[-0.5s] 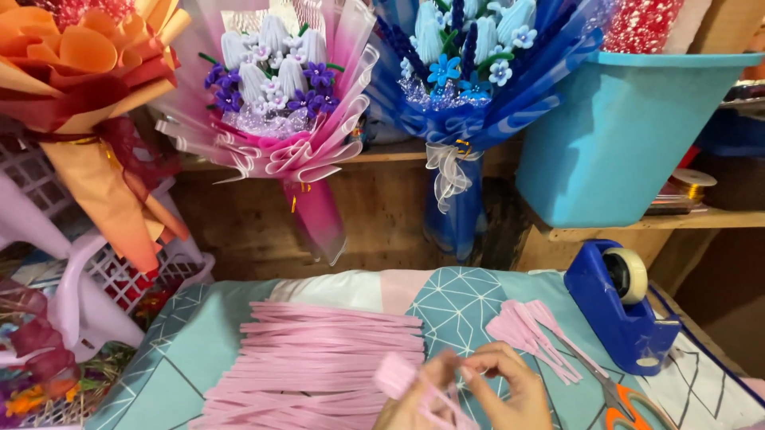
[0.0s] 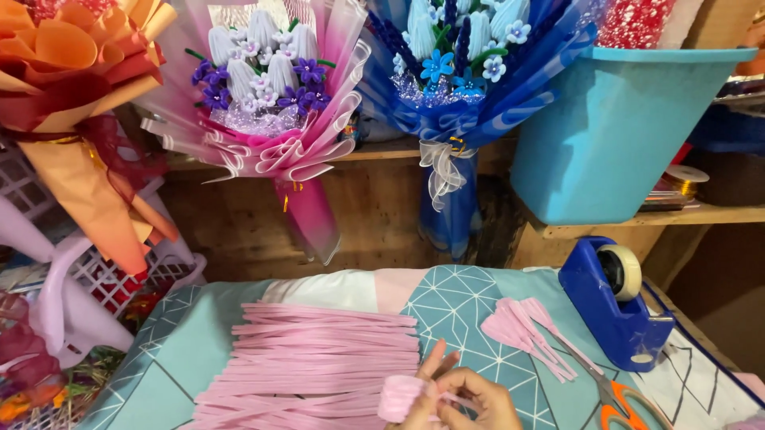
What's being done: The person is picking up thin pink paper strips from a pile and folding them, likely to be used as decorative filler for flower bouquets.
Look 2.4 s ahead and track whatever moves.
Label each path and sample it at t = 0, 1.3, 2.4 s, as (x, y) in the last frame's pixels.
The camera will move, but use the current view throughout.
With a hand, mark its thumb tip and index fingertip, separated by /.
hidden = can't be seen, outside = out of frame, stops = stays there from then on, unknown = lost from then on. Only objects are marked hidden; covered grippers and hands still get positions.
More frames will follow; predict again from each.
folded bundle of pink strips: (406, 399) (395, 393) (408, 381)
left hand: (432, 385)/(442, 347) (413, 373)/(430, 338) (444, 392)/(449, 367)
right hand: (435, 405)/(434, 391) (433, 412)/(421, 381) (445, 386)/(441, 392)

